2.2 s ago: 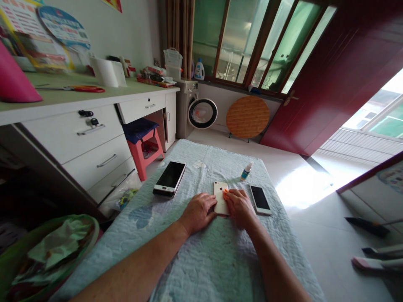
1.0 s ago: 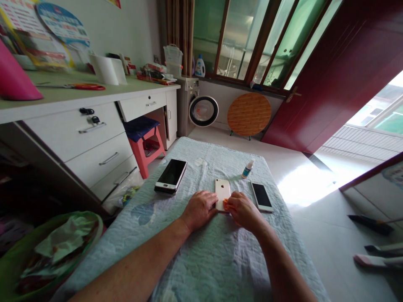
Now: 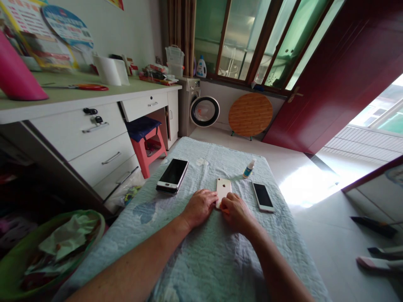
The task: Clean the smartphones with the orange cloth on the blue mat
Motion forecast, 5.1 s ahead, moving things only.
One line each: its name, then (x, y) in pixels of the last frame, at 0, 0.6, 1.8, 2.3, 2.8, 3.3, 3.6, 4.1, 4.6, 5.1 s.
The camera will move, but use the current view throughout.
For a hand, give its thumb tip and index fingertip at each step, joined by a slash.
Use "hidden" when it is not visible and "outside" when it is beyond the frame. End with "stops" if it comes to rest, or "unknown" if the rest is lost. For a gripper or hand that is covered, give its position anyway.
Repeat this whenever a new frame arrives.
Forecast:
orange cloth: hidden hidden (237, 203) (236, 202) (241, 220) (240, 217) (241, 215) (237, 215) (236, 216) (229, 215)
left hand: (216, 203)/(221, 201) (216, 204)/(221, 201) (220, 211)/(220, 201) (221, 209)/(221, 201) (221, 208)/(219, 203) (221, 208)/(219, 201) (221, 208)/(217, 193) (222, 209)/(217, 195) (225, 211)/(218, 197) (221, 204)/(218, 197)
right hand: (225, 210)/(222, 211) (224, 209)/(222, 209) (234, 190)/(232, 190) (233, 192)/(229, 193) (236, 207)/(232, 212) (238, 205)/(232, 203) (240, 199)/(236, 199) (238, 199)/(233, 199) (230, 198)/(229, 200) (223, 193)/(222, 194)

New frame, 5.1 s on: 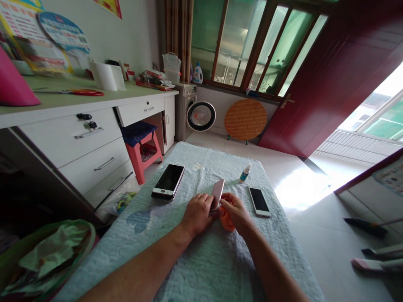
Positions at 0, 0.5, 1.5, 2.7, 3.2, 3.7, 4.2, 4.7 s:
orange cloth: (226, 221) (223, 220) hidden hidden (259, 221) (228, 203) (229, 204) (231, 206)
rose-gold iPhone with white front: (217, 195) (222, 194) (260, 195) (261, 198) stops
large white smartphone with black screen: (169, 179) (169, 179) (169, 179) (169, 179) (173, 176) (171, 177) (173, 175) (211, 199)
left hand: (218, 210)/(215, 203) (216, 206)/(219, 201) (214, 215)/(222, 201) (213, 213)/(221, 203) (184, 181)/(177, 167) (177, 182)/(166, 171) (177, 180)/(167, 166) (212, 209)/(208, 190)
right hand: (219, 198)/(218, 199) (222, 196)/(217, 198) (258, 204)/(263, 197) (255, 203)/(262, 200) (245, 197)/(250, 192) (224, 208)/(223, 195) (227, 206)/(228, 205) (227, 199)/(231, 201)

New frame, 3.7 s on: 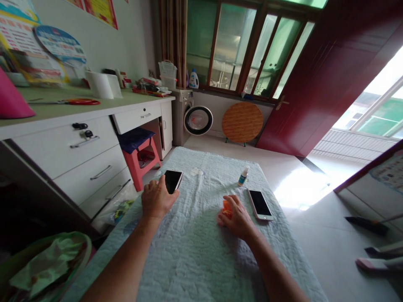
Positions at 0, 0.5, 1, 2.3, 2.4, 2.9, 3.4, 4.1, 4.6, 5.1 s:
orange cloth: (227, 208) (228, 208) (230, 210) (211, 213) (214, 211) (215, 208) (219, 200) (217, 192) (214, 194) (215, 196)
large white smartphone with black screen: (169, 184) (171, 182) (209, 205) (214, 213) stops
left hand: (175, 188)/(164, 178) (175, 187)/(164, 173) (211, 215)/(206, 195) (219, 242)/(214, 210) (216, 243)/(214, 208) (217, 239)/(217, 206) (218, 237)/(215, 208) (217, 236)/(216, 210) stops
right hand: (223, 214)/(222, 199) (226, 211)/(227, 210) (226, 204)/(230, 205) (214, 219)/(210, 223) (217, 214)/(213, 218) (226, 216)/(216, 219) (223, 207)/(216, 208) (220, 199)/(213, 200) (221, 201)/(214, 199) (220, 199)/(218, 202)

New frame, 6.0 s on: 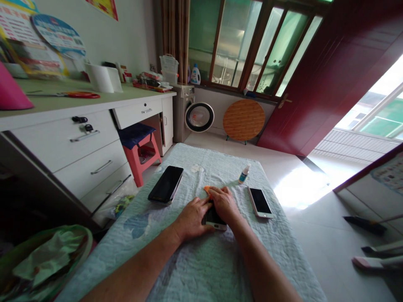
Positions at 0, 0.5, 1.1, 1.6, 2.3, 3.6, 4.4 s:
orange cloth: (207, 190) (219, 192) (213, 190) (214, 189) (223, 194) (219, 194) (208, 189)
right hand: (210, 195)/(204, 193) (222, 197)/(219, 200) (217, 197)/(212, 198) (216, 193)/(212, 195) (225, 196)/(221, 197) (220, 195)/(217, 195) (212, 196)/(206, 190)

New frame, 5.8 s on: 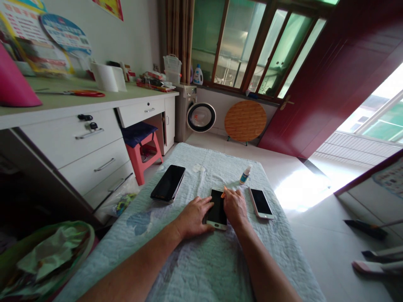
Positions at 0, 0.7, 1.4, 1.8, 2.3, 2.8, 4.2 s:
orange cloth: (224, 194) (213, 188) hidden hidden hidden (215, 204) (226, 197)
left hand: (214, 232)/(216, 206) (212, 231)/(215, 208) (214, 230)/(216, 194) (214, 231)/(215, 196) (214, 230)/(215, 203) (213, 229)/(215, 198) (212, 227)/(215, 203)
right hand: (226, 195)/(221, 196) (216, 195)/(210, 188) (213, 202)/(208, 206) (211, 204)/(209, 211) (213, 213)/(209, 217) (217, 209)/(215, 212) (228, 201)/(224, 204)

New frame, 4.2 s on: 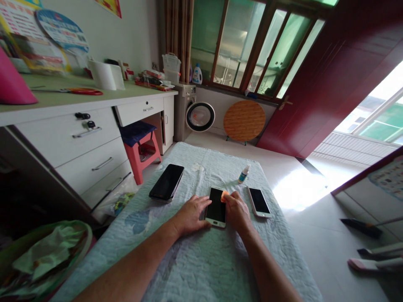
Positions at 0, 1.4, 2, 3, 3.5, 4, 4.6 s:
orange cloth: (224, 196) (211, 214) (223, 208) (222, 200) (224, 213) (215, 215) (219, 216)
right hand: (226, 200)/(222, 203) (213, 219)/(210, 223) (227, 211)/(221, 213) (223, 204)/(218, 207) (227, 217)/(223, 221) (216, 214)/(213, 218) (220, 221)/(217, 224)

